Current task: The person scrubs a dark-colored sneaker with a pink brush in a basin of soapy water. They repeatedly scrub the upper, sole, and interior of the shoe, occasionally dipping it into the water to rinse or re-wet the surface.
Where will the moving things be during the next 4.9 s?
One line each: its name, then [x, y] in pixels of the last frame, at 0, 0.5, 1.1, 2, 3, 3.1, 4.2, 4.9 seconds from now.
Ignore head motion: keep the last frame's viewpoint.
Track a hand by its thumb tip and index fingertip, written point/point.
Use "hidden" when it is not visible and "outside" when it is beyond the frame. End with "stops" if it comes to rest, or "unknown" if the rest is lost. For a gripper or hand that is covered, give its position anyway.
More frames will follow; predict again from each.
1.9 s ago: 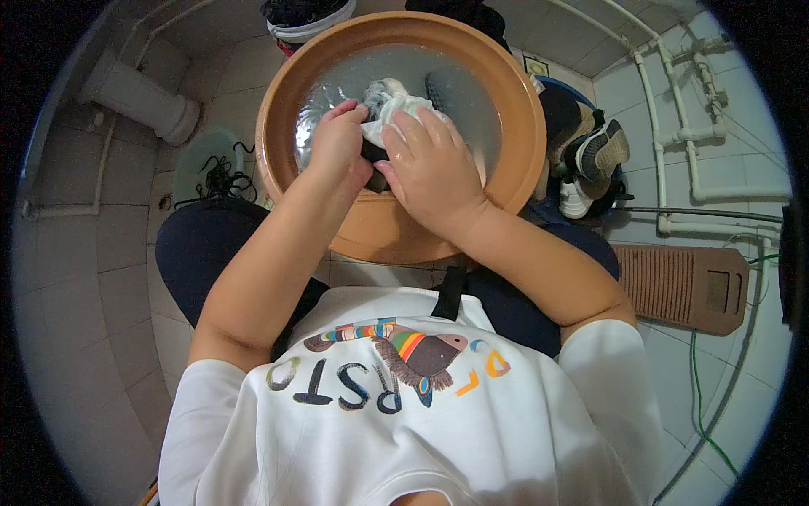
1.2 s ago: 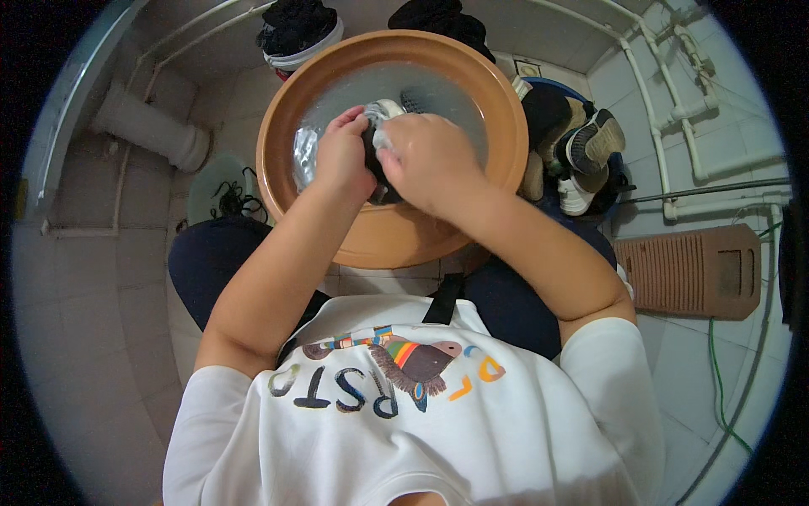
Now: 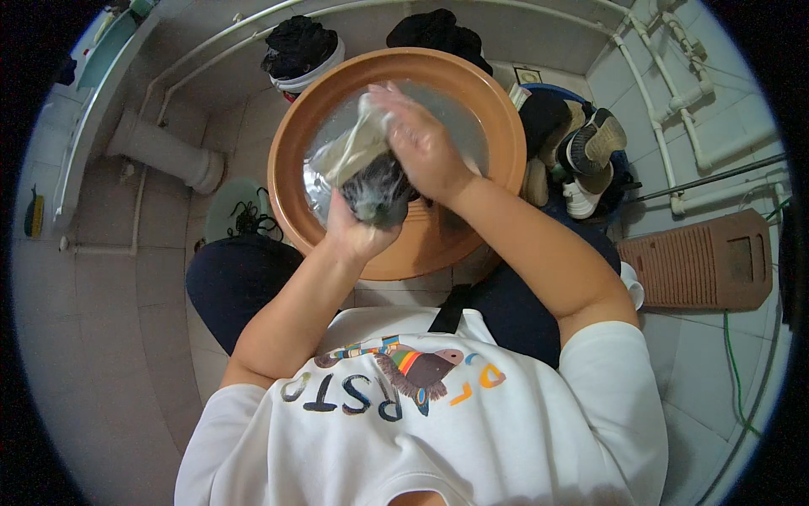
dark sneaker with white sole: [367, 171] [352, 199] [381, 193] [375, 206] [362, 195] [364, 196] [369, 187] [357, 179]
white soapy cloth: [373, 114] [354, 167] [352, 184] [395, 125] [354, 136] [337, 158] [407, 103] [404, 96]
left hand: [350, 162]/[380, 149] [314, 189]/[349, 184] [363, 223]/[342, 191] [358, 220]/[355, 193] [317, 206]/[351, 198] [319, 205]/[349, 199] [314, 199]/[353, 189] [313, 187]/[358, 178]
right hand: [385, 133]/[366, 110] [353, 190]/[352, 171] [353, 203]/[353, 191] [396, 137]/[385, 130] [365, 143]/[351, 139] [349, 168]/[331, 171] [413, 104]/[404, 99] [412, 108]/[400, 97]

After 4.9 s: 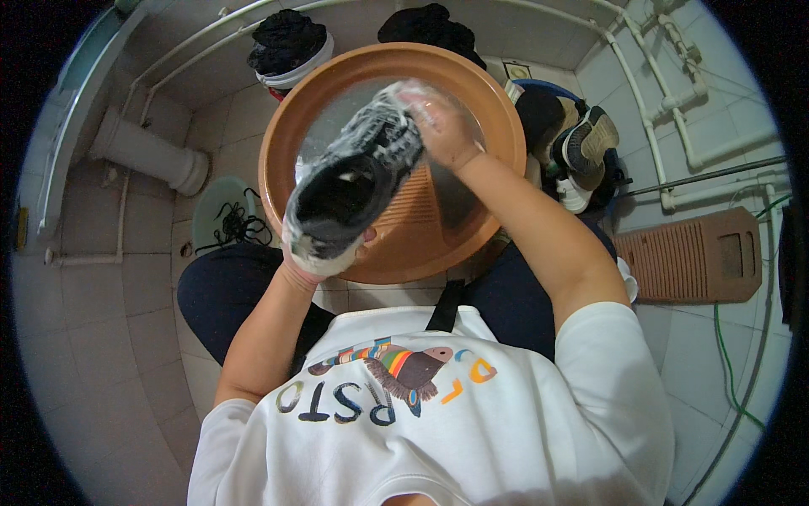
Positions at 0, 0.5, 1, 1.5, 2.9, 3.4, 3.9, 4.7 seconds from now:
dark sneaker with white sole: [356, 181] [340, 177] [341, 200] [354, 170] [362, 186] [347, 176] [353, 177] [341, 173]
white soapy cloth: [404, 94] [367, 128] [317, 168] [316, 225] [374, 112] [352, 149] [380, 139] [362, 159]
left hand: [310, 190]/[357, 180] [317, 183]/[364, 178] [322, 194]/[356, 175] [316, 181]/[350, 163] [306, 197]/[347, 182] [291, 193]/[337, 174] [292, 184]/[340, 171] [287, 191]/[327, 172]
right hand: [413, 107]/[400, 94] [383, 133]/[366, 129] [335, 183]/[311, 171] [333, 241]/[308, 227] [384, 128]/[363, 117] [374, 169]/[355, 159] [385, 157]/[370, 147] [379, 173]/[368, 163]

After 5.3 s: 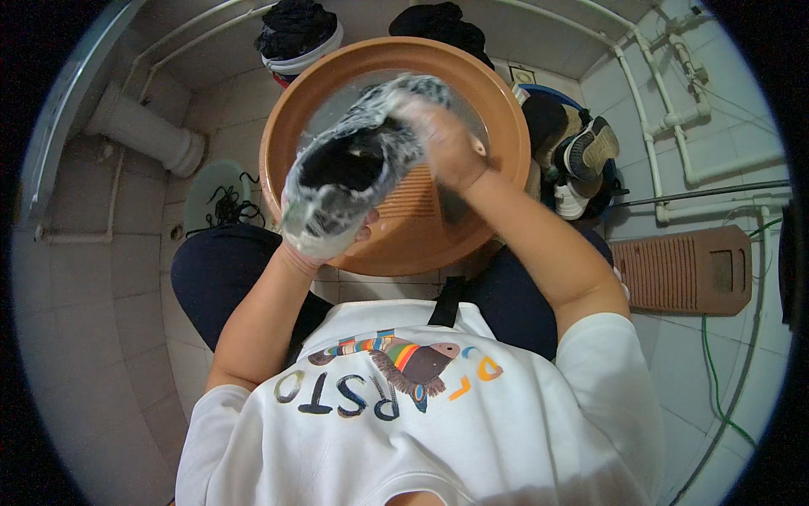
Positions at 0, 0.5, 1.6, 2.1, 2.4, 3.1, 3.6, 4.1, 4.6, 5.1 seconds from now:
dark sneaker with white sole: [354, 162] [346, 154] [389, 187] [343, 157] [329, 150] [364, 158] [382, 177] [335, 156] [342, 156] [353, 163]
white soapy cloth: [398, 106] [421, 97] [445, 95] [382, 110] [339, 147] [329, 185] [440, 88] [360, 134] [421, 122] [563, 90]
left hand: [316, 170]/[364, 168] [316, 165]/[370, 159] [328, 201]/[378, 186] [310, 163]/[364, 160] [286, 154]/[334, 133] [338, 174]/[369, 166] [314, 190]/[365, 181] [295, 167]/[338, 150] [299, 164]/[343, 148] [297, 174]/[341, 158]
right hand: [411, 122]/[397, 114] [427, 113]/[414, 96] [442, 88]/[430, 82] [395, 137]/[386, 120] [348, 207]/[333, 170] [349, 198]/[337, 177] [445, 80]/[439, 69] [383, 170]/[368, 141] [442, 107]/[420, 105] [566, 95]/[560, 98]

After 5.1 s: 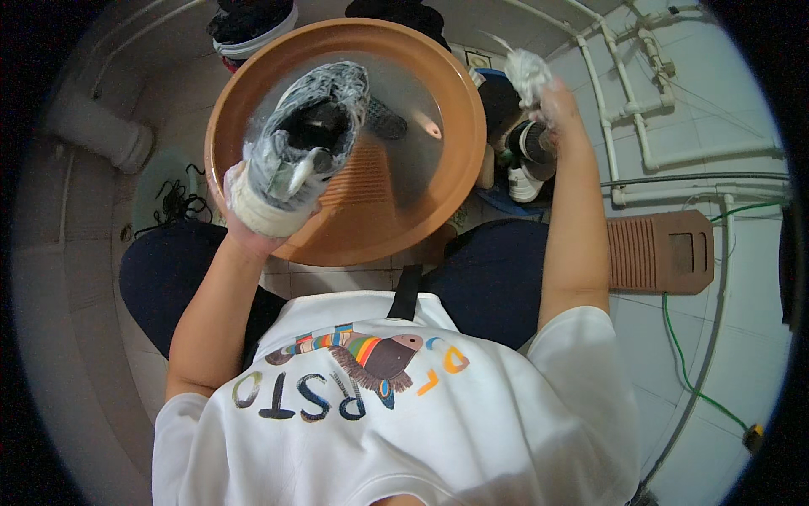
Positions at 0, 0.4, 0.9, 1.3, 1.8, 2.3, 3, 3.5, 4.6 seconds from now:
dark sneaker with white sole: [303, 145] [316, 145] [328, 154] [328, 152] [326, 153] [316, 174] [337, 169] [317, 171] [259, 132]
white soapy cloth: [527, 76] [518, 180] stops
pink scrub brush: [430, 126] [430, 126] [430, 126] [430, 126] [430, 126] hidden hidden hidden [419, 110]
left hand: [245, 159]/[291, 141] [263, 151]/[309, 139] [272, 161]/[320, 146] [288, 172]/[323, 163] [259, 158]/[308, 141] [281, 173]/[325, 149] [268, 179]/[332, 156] [262, 169]/[323, 160] [215, 147]/[255, 132]
right hand: [530, 80]/[523, 83] [524, 174]/[533, 182] [359, 153]/[348, 138] [316, 138]/[314, 114] [439, 59]/[448, 57] [354, 127]/[339, 84] [410, 74]/[412, 96] [376, 109]/[354, 76] [409, 110]/[415, 107]

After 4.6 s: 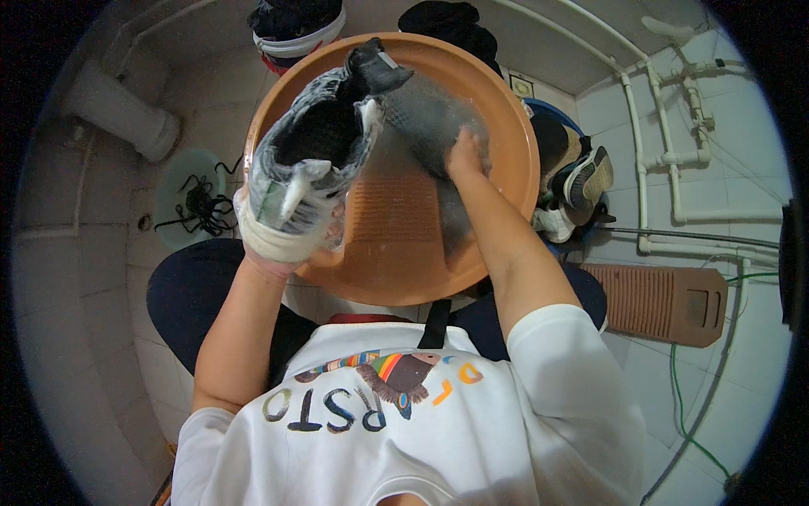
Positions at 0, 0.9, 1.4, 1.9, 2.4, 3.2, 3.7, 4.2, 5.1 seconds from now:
dark sneaker with white sole: [313, 158] [366, 183] [392, 215] [382, 230] [386, 228] [381, 228] [381, 228] [388, 230] [386, 238]
pink scrub brush: [465, 137] [476, 109] [481, 126] [423, 160] [437, 167] [398, 179] [385, 181] [414, 157] [402, 182]
left hand: [262, 169]/[310, 158] [291, 205]/[345, 189] [342, 215]/[349, 199] [384, 161]/[387, 166] [376, 193]/[386, 173] [357, 207]/[360, 168] [356, 209]/[359, 172] [365, 209]/[374, 169] [380, 204]/[385, 188]
right hand: [457, 138]/[463, 135] [493, 86]/[475, 119] [451, 133]/[454, 130] [414, 168]/[418, 162] [431, 170]/[421, 153] [403, 190]/[396, 169] [392, 194]/[387, 172] [418, 170]/[420, 150] [409, 195]/[406, 175]

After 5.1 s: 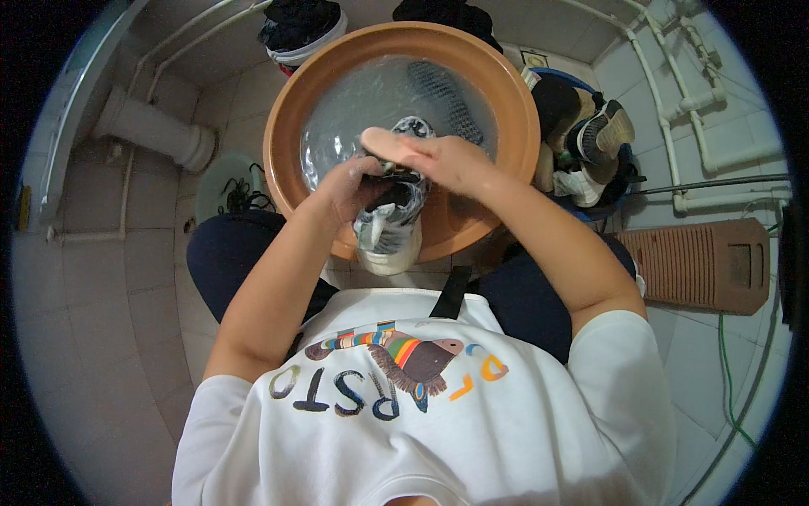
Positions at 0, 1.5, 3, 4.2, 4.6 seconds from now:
dark sneaker with white sole: [392, 202] [389, 194] [386, 192] [393, 183] [395, 183]
pink scrub brush: [402, 151] [478, 116] [502, 101] [433, 129] [398, 159]
left hand: [381, 170]/[386, 157] [354, 191]/[365, 171] [352, 192]/[359, 205] [381, 207]/[355, 164] [372, 207]/[348, 166]
right hand: [408, 159]/[406, 144] [462, 121]/[451, 118] [494, 71]/[493, 96] [434, 134]/[437, 131] [409, 149]/[411, 131]

